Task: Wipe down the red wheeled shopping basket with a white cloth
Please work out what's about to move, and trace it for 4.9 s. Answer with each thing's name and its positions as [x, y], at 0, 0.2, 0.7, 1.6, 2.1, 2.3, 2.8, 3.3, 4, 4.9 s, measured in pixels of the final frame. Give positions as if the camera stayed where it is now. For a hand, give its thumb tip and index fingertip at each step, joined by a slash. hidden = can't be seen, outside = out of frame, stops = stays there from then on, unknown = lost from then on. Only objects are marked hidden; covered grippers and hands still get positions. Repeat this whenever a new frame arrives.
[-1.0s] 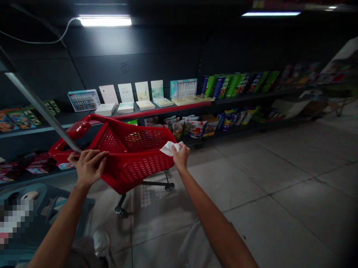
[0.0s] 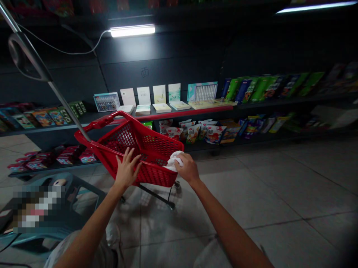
red wheeled shopping basket: [137, 154] [135, 156] [133, 155] [133, 159] [135, 158] [134, 161] [138, 169] [148, 174] [156, 175] [156, 175]
white cloth: [175, 161] [171, 165] [167, 171] [161, 195] [170, 181] [173, 175] [182, 162] [179, 161] [176, 158] [148, 163]
left hand: [140, 164]/[142, 156] [146, 166]/[145, 165] [139, 164]/[138, 169] [132, 167]/[134, 171] [133, 168]/[135, 173] [130, 170]/[131, 175] [126, 177]/[128, 182] [128, 178]/[133, 175] [131, 166]/[132, 154] [133, 167]/[134, 154]
right hand: [176, 161]/[175, 160] [172, 164]/[171, 163] [168, 170]/[167, 166] [161, 192]/[165, 188] unknown

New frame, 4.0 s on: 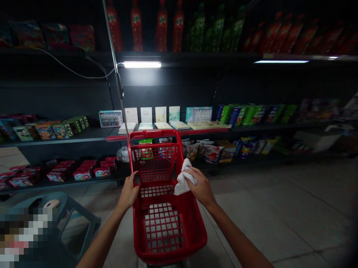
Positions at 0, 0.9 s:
white cloth: [185, 178] [151, 182]
right hand: [187, 177]/[183, 171] [151, 184]/[147, 182]

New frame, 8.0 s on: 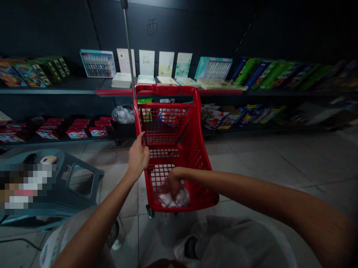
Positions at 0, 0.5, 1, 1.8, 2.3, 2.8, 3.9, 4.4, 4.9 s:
red wheeled shopping basket: [172, 153] [172, 152] [174, 156] [168, 148] [167, 140] [170, 139] [172, 131] [168, 133] [169, 134]
white cloth: hidden [193, 199] [188, 143] [179, 151] [174, 157] [175, 148] [162, 163] [204, 128] [199, 132]
left hand: [145, 147]/[144, 132] [145, 149]/[145, 132] [147, 151]/[149, 134] [185, 191]/[191, 174] [174, 174]/[169, 172] [167, 171]/[163, 171] [161, 153]/[155, 160] [156, 153]/[148, 161] [156, 153]/[148, 162]

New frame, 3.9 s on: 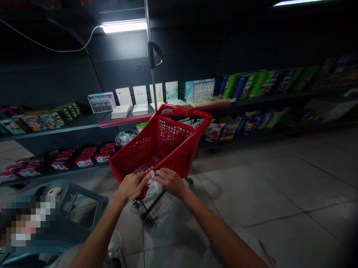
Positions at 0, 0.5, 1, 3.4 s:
white cloth: [153, 185] [191, 146] [188, 150] [144, 192]
left hand: [149, 176]/[146, 183] [144, 176]/[139, 184] stops
right hand: [156, 180]/[154, 180] [187, 152]/[192, 145] [184, 155]/[187, 151] [145, 184]/[144, 183]

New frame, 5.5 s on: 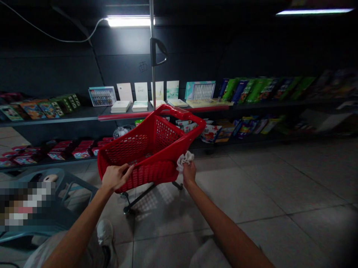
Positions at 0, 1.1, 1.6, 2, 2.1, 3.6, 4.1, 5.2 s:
red wheeled shopping basket: [150, 153] [149, 161] [148, 165] [147, 165] [148, 165] [147, 156] [140, 153] [140, 151]
white cloth: [185, 160] [176, 147] [171, 144] [181, 119] [182, 118] [178, 160] [153, 161] [183, 118]
left hand: [132, 168]/[128, 174] [143, 168]/[146, 167] [146, 174]/[137, 177] [144, 174]/[136, 177] [144, 174]/[136, 177] [137, 159]/[137, 155] [139, 167]/[144, 156] [139, 175]/[139, 166]
right hand: [183, 162]/[184, 157] [180, 150]/[179, 149] [176, 147]/[174, 146] [184, 117]/[182, 114] [188, 117]/[185, 115] [182, 163]/[180, 153] [154, 162]/[158, 160] [195, 117]/[192, 115]

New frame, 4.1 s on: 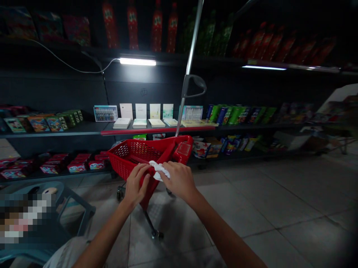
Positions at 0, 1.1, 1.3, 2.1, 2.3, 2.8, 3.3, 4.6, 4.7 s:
red wheeled shopping basket: [148, 164] [148, 163] [148, 163] [142, 167] [141, 169] [138, 168] [134, 170] [144, 164] [143, 166]
white cloth: [159, 170] [180, 138] [196, 118] [182, 124] [180, 128] [179, 131] [174, 138] [131, 159] [126, 160]
left hand: [147, 176]/[151, 167] [148, 181]/[146, 175] [121, 175]/[130, 179] [105, 171]/[111, 176] [105, 168]/[110, 174] [124, 162]/[128, 163] [134, 170]/[135, 162] [130, 166]/[128, 166] [128, 165]/[124, 168]
right hand: [160, 171]/[162, 170] [189, 138]/[187, 135] [208, 111]/[207, 110] [182, 115]/[180, 116] [182, 117]/[179, 117] [179, 124]/[176, 125] [174, 131]/[172, 130] [130, 170]/[127, 163] [129, 171]/[125, 166]

